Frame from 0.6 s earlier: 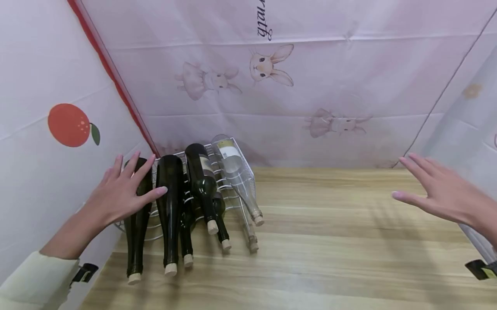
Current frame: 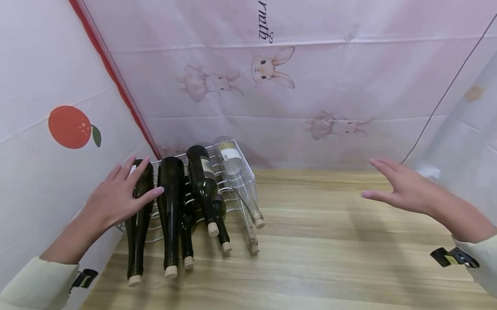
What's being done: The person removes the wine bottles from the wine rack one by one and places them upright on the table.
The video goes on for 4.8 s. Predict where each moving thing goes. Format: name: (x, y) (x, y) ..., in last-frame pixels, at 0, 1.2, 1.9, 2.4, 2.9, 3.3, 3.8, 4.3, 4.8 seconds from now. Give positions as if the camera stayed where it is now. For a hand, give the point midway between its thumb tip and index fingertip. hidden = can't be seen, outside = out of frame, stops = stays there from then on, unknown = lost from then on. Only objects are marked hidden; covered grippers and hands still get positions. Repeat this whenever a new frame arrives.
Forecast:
left hand: (151, 174) (133, 175) (117, 182) (116, 191) (117, 198) (115, 202) (117, 206) (118, 208) (118, 211)
right hand: (362, 177) (317, 168) (296, 169) (282, 169) (268, 170) (257, 173) (246, 175) stops

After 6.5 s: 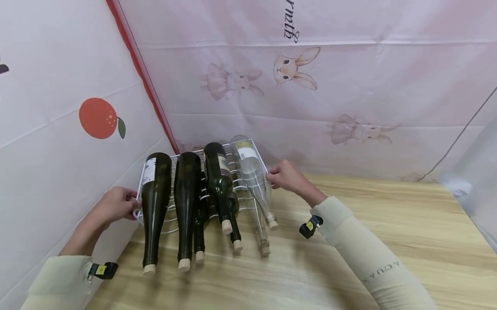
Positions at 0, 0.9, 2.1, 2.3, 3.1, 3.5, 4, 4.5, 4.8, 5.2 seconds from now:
white wire wine rack: (205, 190) (213, 188) (214, 186) (214, 187) (215, 186) (218, 185) stops
clear glass wine bottle with cork: (252, 173) (260, 176) (260, 177) (261, 177) (260, 177) (264, 176) stops
left hand: (138, 204) (147, 197) (147, 198) (147, 197) (148, 197) (151, 195) (151, 195) (151, 194) stops
right hand: (263, 179) (272, 184) (272, 185) (272, 184) stops

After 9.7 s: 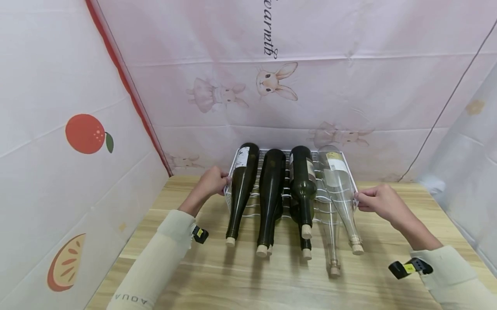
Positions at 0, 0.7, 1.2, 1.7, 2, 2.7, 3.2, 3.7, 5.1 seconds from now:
right hand: (350, 196) (348, 196) (348, 197) (353, 201) (356, 201) (351, 200) (347, 195) (342, 193) (340, 189)

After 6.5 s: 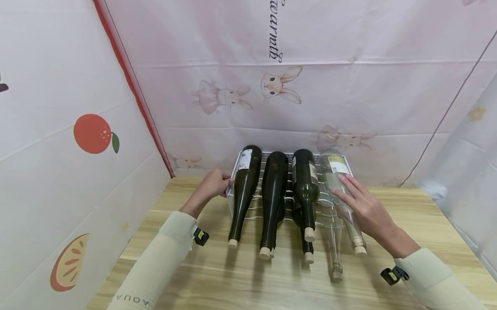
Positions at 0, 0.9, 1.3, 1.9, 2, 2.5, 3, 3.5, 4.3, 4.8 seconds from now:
clear glass wine bottle with cork: (342, 189) (349, 186) (351, 183) (354, 181) (356, 180) (361, 176) (364, 174) (366, 172) stops
right hand: (336, 194) (340, 191) (342, 188) (346, 183) (347, 183) (353, 178) (357, 175) (359, 174) (359, 171) (360, 170)

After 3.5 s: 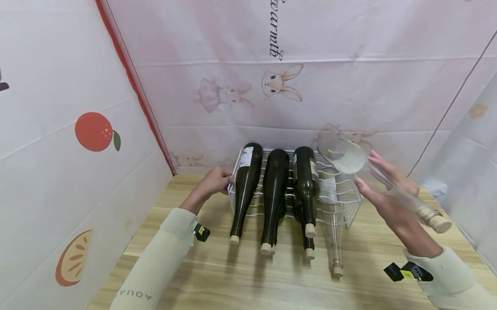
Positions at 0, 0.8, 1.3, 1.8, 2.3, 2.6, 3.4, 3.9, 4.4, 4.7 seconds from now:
clear glass wine bottle with cork: (367, 169) (367, 169) (367, 169) (366, 168) (365, 167) (364, 167) (358, 168) (351, 172) (346, 173) (343, 174)
left hand: (232, 180) (231, 179) (230, 178) (229, 176) (227, 169) (229, 164) (236, 156) (242, 156) (253, 159) (262, 162)
right hand: (359, 171) (359, 168) (361, 167) (360, 167) (360, 166) (359, 166) (354, 166) (348, 168) (343, 168) (341, 171)

